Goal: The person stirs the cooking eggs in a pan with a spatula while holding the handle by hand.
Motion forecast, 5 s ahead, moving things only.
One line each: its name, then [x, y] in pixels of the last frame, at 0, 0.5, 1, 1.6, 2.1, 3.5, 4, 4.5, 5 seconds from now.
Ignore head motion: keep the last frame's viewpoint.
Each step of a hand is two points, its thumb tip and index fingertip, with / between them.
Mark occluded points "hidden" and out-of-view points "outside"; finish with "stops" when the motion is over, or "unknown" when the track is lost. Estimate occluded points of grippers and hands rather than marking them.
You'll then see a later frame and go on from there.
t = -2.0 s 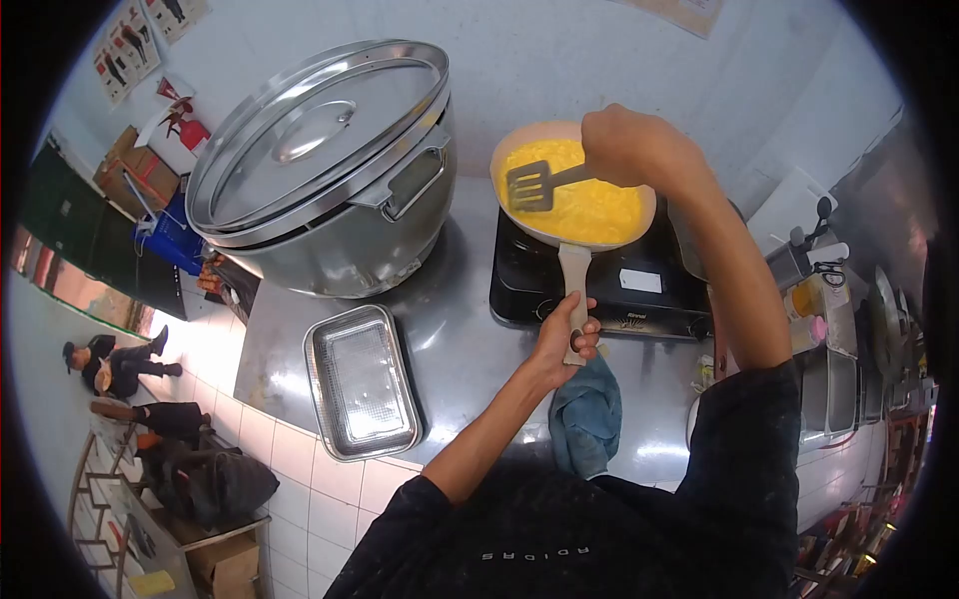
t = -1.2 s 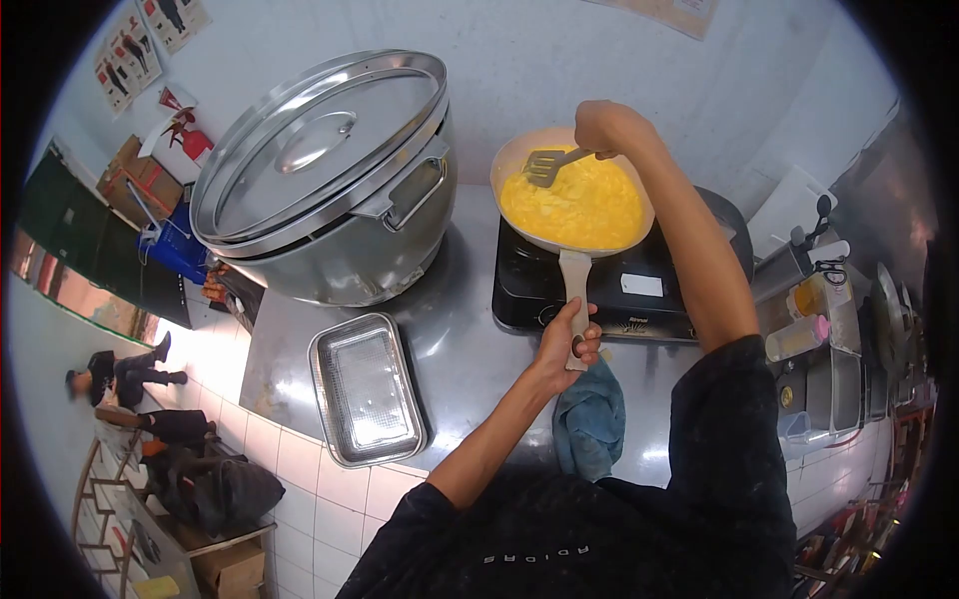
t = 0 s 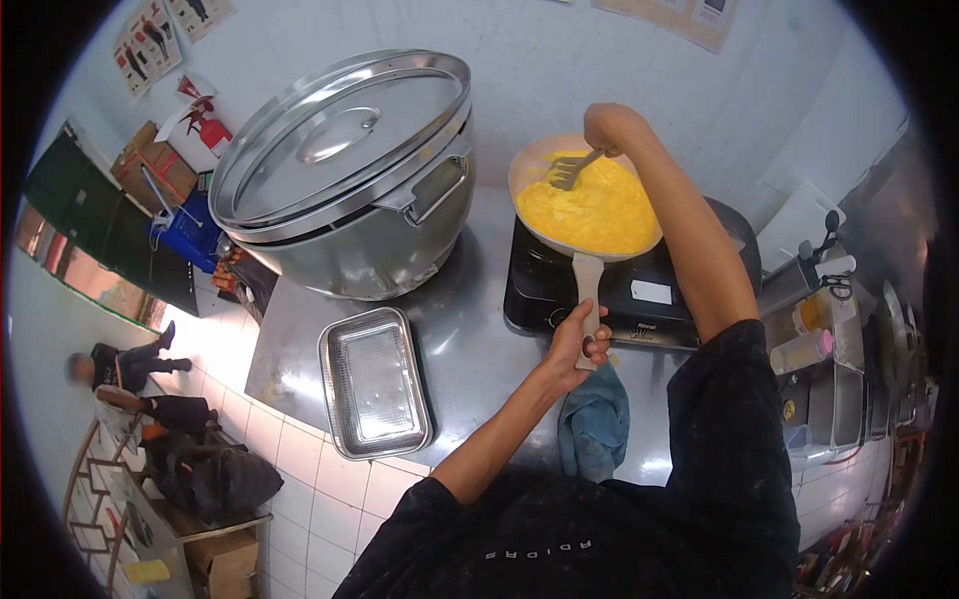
grey slotted spatula: [581, 163] [553, 166] [572, 162] [563, 177] [568, 169] [635, 243] [627, 213] [657, 201] [660, 237]
beige frying pan with eggs: [586, 198] [584, 199] [585, 198] [588, 198] [588, 198] [564, 209] [566, 206] [583, 201] [586, 200]
right hand: [608, 136]/[607, 148] [587, 132]/[589, 139] [602, 132]/[602, 137] [613, 150]/[619, 154] [605, 144]/[603, 149] [712, 259]/[704, 241] [682, 245]/[676, 227] [710, 218]/[709, 208] [712, 249]/[710, 236]

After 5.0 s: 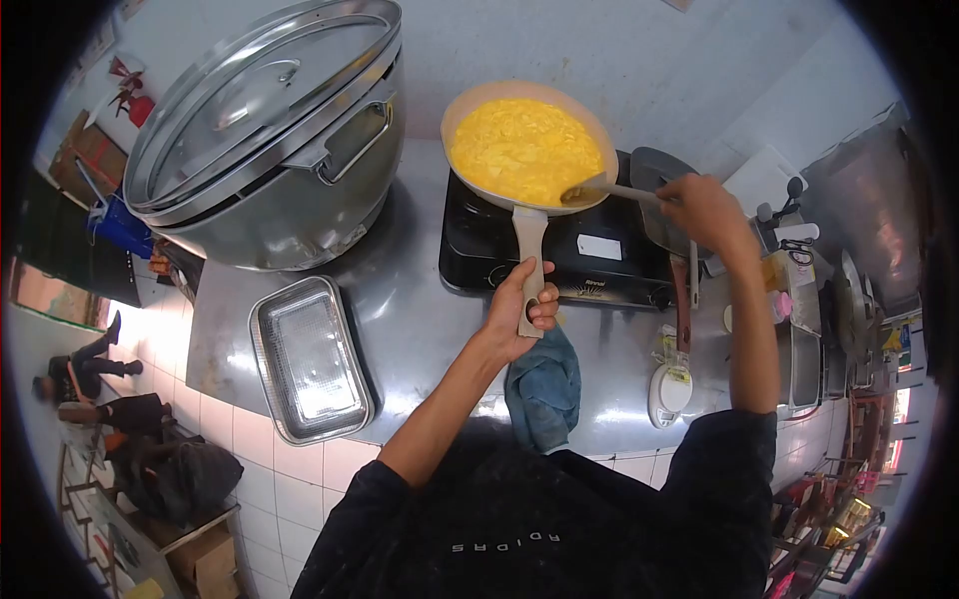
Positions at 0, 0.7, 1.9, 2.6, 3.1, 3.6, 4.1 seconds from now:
grey slotted spatula: [614, 190] [584, 132] [597, 117] [560, 99] [543, 100] [580, 96] [563, 97]
right hand: [673, 206]/[671, 192] [652, 153]/[648, 143] [657, 128]/[642, 120] [625, 93]/[604, 90] [623, 96]/[599, 89] [643, 97]/[642, 102] [611, 87]/[616, 90]

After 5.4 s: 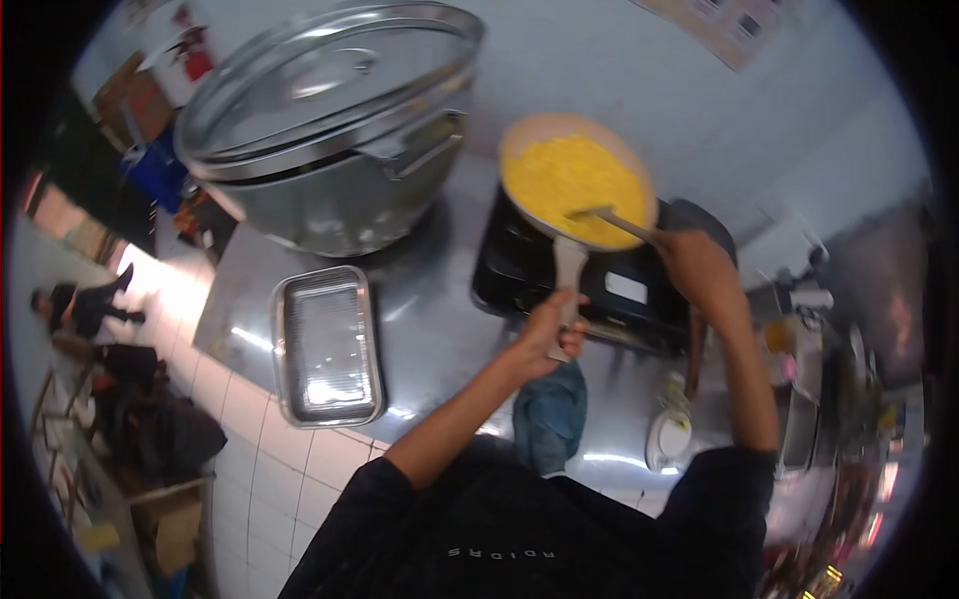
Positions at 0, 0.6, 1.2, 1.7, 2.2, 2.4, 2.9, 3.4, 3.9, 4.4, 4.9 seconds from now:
grey slotted spatula: [617, 222] [599, 174] [629, 216] [637, 212] [609, 179] [616, 183] [595, 219] [618, 175] [570, 205] [542, 172] [604, 175]
right hand: [671, 248]/[669, 246] [627, 205]/[628, 204] [694, 250]/[687, 238] [682, 236]/[680, 232] [651, 208]/[647, 201] [674, 217]/[669, 207] [644, 254]/[645, 257] [660, 202]/[660, 202] [617, 224]/[614, 224] [581, 189]/[572, 173] [639, 174]/[642, 176]

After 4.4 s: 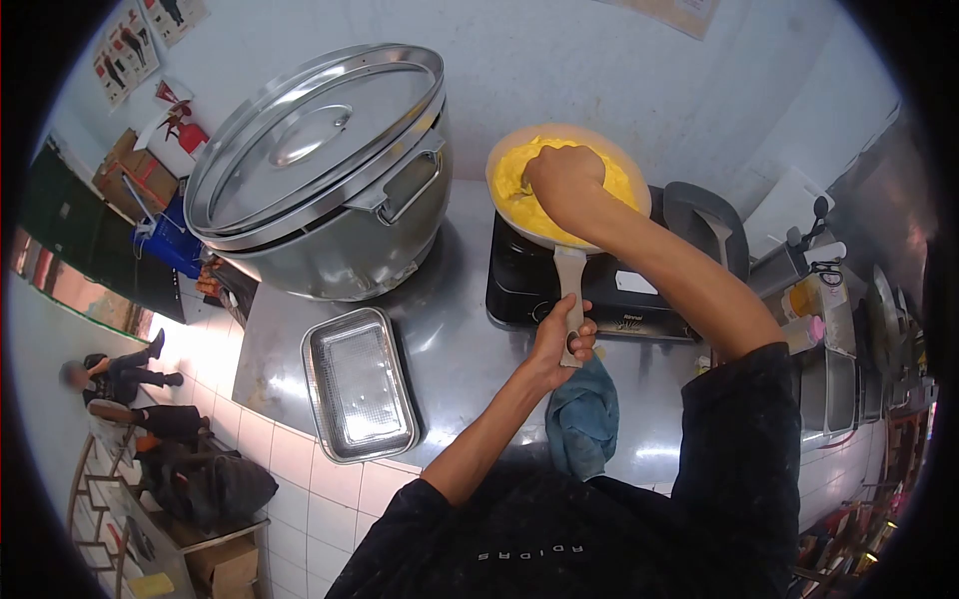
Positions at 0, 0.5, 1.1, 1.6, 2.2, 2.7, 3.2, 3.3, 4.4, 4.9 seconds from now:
grey slotted spatula: [523, 190] [576, 182] [537, 160] [617, 136] [616, 168] [605, 178] [601, 180] [631, 163] [561, 171] [597, 206]
right hand: [563, 199]/[552, 185] [609, 174]/[614, 174] [561, 139]/[560, 147] [664, 115]/[660, 119] [647, 172]/[651, 174] [647, 188]/[643, 184] [685, 201]/[683, 192] [693, 181]/[692, 174] [630, 184]/[618, 172] [645, 239]/[636, 222]

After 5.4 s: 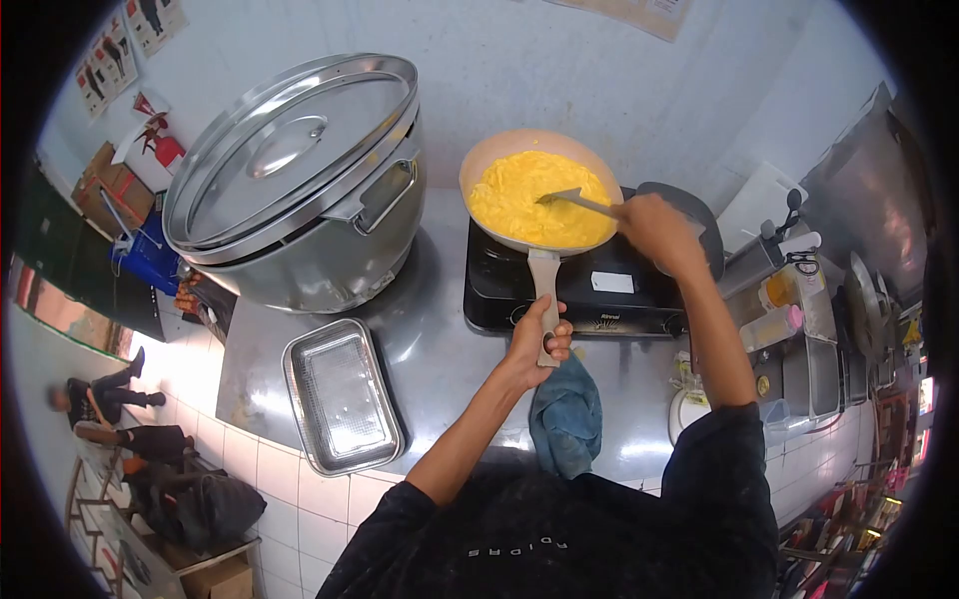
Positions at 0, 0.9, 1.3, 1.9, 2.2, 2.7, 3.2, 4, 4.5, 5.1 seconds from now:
grey slotted spatula: [581, 202] [585, 182] [623, 222] [587, 180] [583, 168] [630, 197] [557, 157] [593, 236] [578, 180] [562, 200]
right hand: [632, 219]/[625, 215] [630, 206]/[627, 195] [694, 230]/[684, 214] [631, 198]/[624, 187] [645, 185]/[639, 173] [668, 196]/[669, 193] [604, 158]/[594, 158] [655, 238]/[649, 234] [624, 200]/[623, 198] [601, 218]/[605, 219]

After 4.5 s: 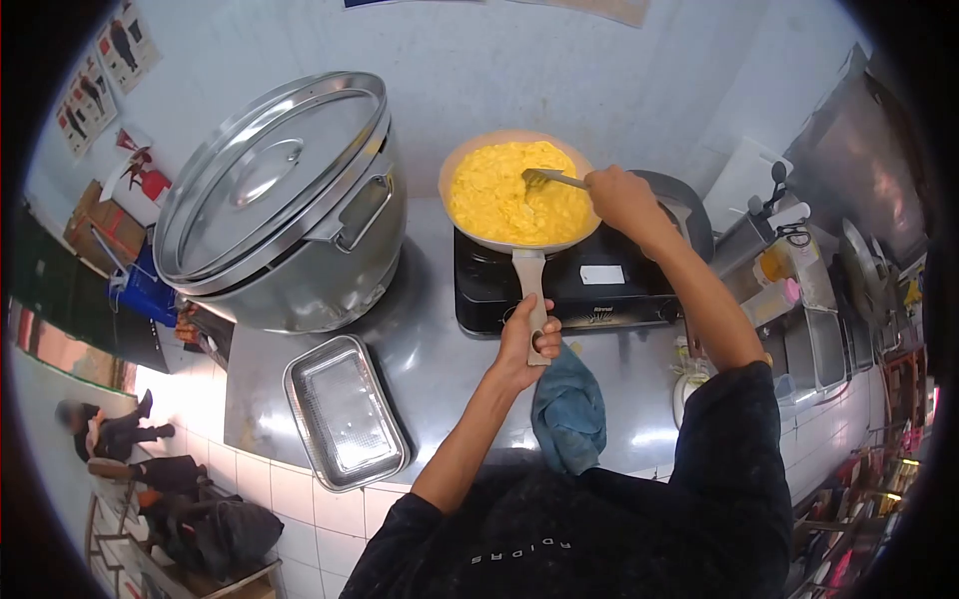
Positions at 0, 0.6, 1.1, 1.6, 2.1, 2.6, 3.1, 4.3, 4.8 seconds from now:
grey slotted spatula: [554, 177] [538, 199] [533, 209] [499, 184] [509, 203] [529, 171] [544, 147] [535, 185] [559, 149]
right hand: [602, 191]/[602, 190] [578, 212]/[583, 213] [593, 224]/[591, 220] [535, 198]/[527, 193] [555, 194]/[555, 191] [476, 186]/[473, 180] [592, 127]/[597, 126] [614, 175]/[610, 170] [606, 151]/[609, 152]

